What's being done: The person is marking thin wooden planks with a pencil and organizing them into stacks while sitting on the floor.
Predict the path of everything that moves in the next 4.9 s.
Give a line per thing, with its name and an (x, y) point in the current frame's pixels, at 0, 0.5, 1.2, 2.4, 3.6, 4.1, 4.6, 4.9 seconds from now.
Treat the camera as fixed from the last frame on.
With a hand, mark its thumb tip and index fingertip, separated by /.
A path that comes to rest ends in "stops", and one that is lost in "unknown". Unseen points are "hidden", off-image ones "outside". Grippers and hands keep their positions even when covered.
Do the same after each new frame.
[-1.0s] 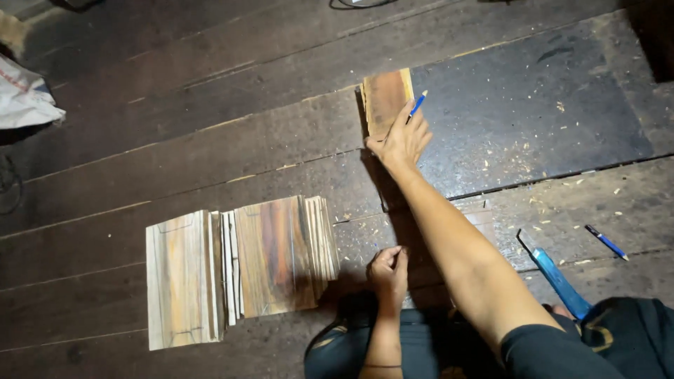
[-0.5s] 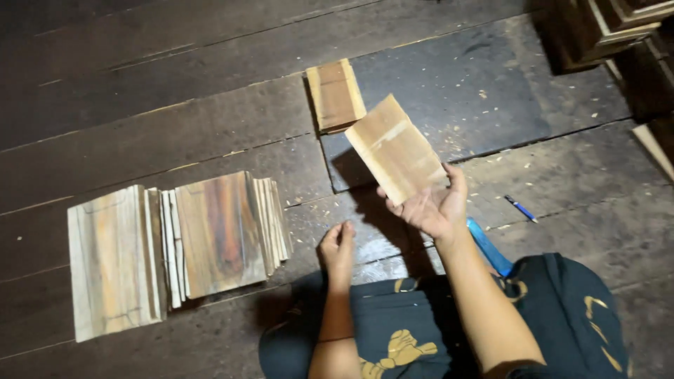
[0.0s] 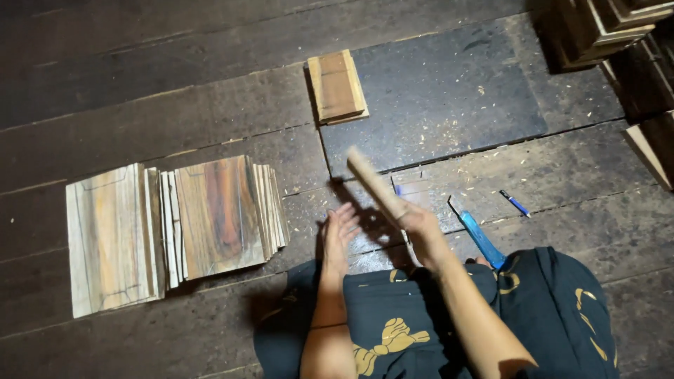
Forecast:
small wooden plank with pale edge: (375, 186) (366, 206) (378, 218) (362, 228) (387, 234) (365, 215) (356, 223) (331, 226)
blue pencil: (400, 193) (412, 195) (413, 158) (398, 248) (420, 190) (435, 178) (422, 195) (377, 227)
left hand: (330, 208)/(348, 202) (346, 216)/(347, 206) (356, 219)/(365, 212) (346, 219)/(331, 191) (325, 213)/(345, 207) (349, 223)/(342, 213) (345, 217)/(345, 203) (342, 226)/(355, 211)
right hand: (402, 217)/(387, 197) (398, 220)/(403, 199) (392, 194)/(398, 163) (392, 253)/(392, 254) (419, 206)/(417, 199) (417, 207)/(421, 185) (394, 226)/(403, 203) (353, 273)/(364, 232)

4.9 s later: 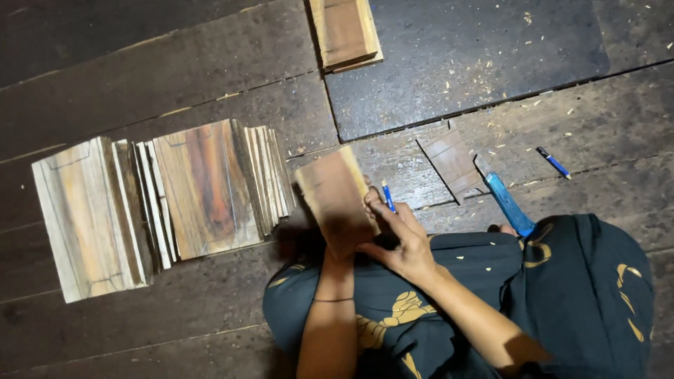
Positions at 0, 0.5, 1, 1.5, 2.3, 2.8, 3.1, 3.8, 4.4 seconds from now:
small wooden plank with pale edge: (337, 198) (346, 202) (351, 210) (363, 211) (378, 194) (371, 170) (377, 176) (374, 171) (376, 170)
blue pencil: (389, 198) (396, 203) (413, 178) (397, 176) (404, 153) (411, 166) (418, 173) (474, 149) (474, 142)
thin brown notched template: (453, 163) (453, 163) (453, 163) (453, 163) (453, 163) (453, 163) (453, 163) (440, 152) (444, 148)
left hand: (349, 197)/(363, 180) (336, 206)/(381, 180) (358, 192)/(384, 191) (358, 198)/(386, 195) (371, 193)/(400, 189) (360, 183)/(350, 173) (367, 189)/(356, 181) (387, 219)/(346, 168) (395, 216)/(364, 160)
right hand: (362, 247)/(373, 205) (359, 249)/(379, 206) (380, 220)/(398, 186) (377, 210)/(385, 188) (388, 174)/(395, 160) (396, 188)/(401, 174) (401, 193)/(405, 179) (434, 189)/(463, 150) (437, 175)/(466, 138)

